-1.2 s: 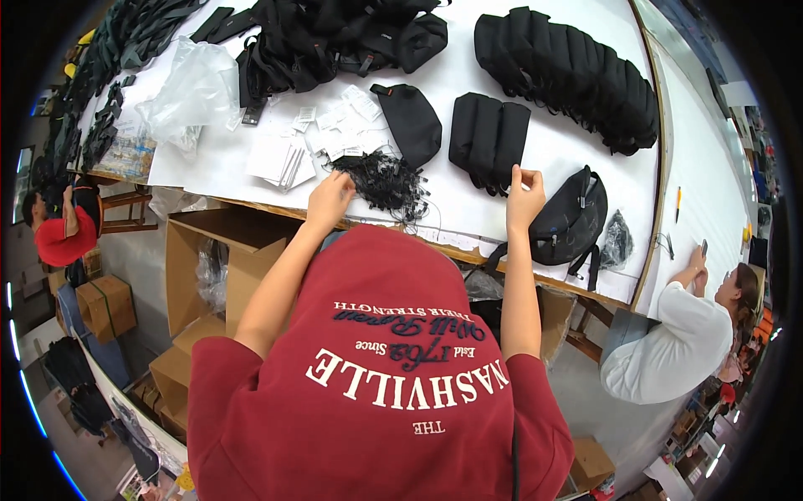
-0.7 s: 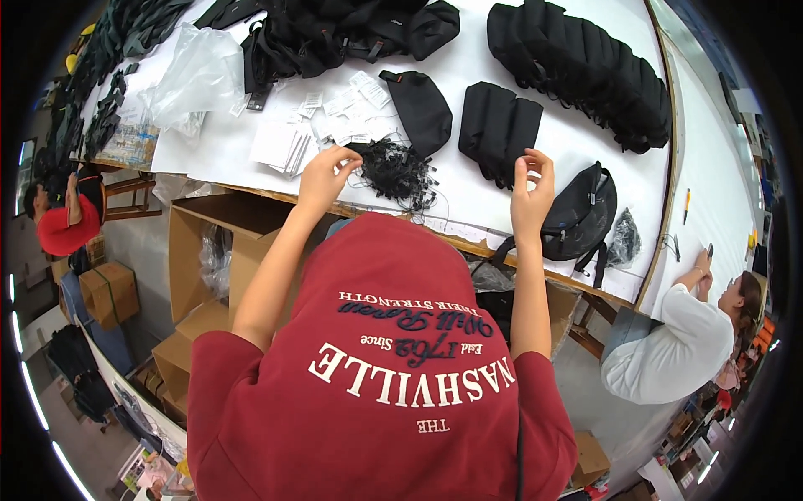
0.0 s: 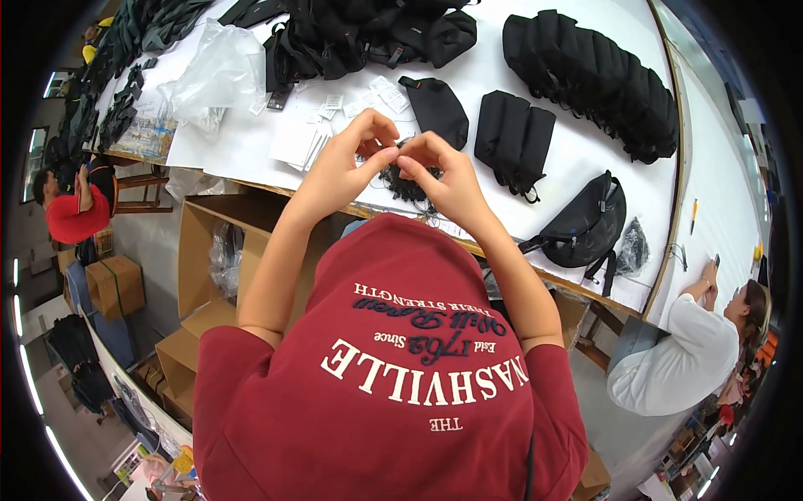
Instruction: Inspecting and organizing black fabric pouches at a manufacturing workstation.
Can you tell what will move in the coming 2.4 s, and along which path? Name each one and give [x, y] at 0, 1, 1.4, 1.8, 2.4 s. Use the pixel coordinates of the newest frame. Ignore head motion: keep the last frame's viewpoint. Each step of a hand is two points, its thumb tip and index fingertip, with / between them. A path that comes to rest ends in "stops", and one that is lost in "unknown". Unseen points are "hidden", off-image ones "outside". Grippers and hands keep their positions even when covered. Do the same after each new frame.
black and white hang tag: hidden [308, 125] [372, 154] [397, 170] [410, 196]
black tag string: [399, 144] [415, 135] [416, 144] [425, 158] [432, 175]
left hand: [396, 152]/[392, 139] [320, 137]/[303, 114] [384, 156]/[368, 141] [408, 173]/[403, 153] [404, 181]/[411, 176]
right hand: [400, 165]/[402, 152] [420, 143]/[415, 143] [422, 149]/[419, 153] [430, 166]/[436, 166] [436, 180]/[439, 175]

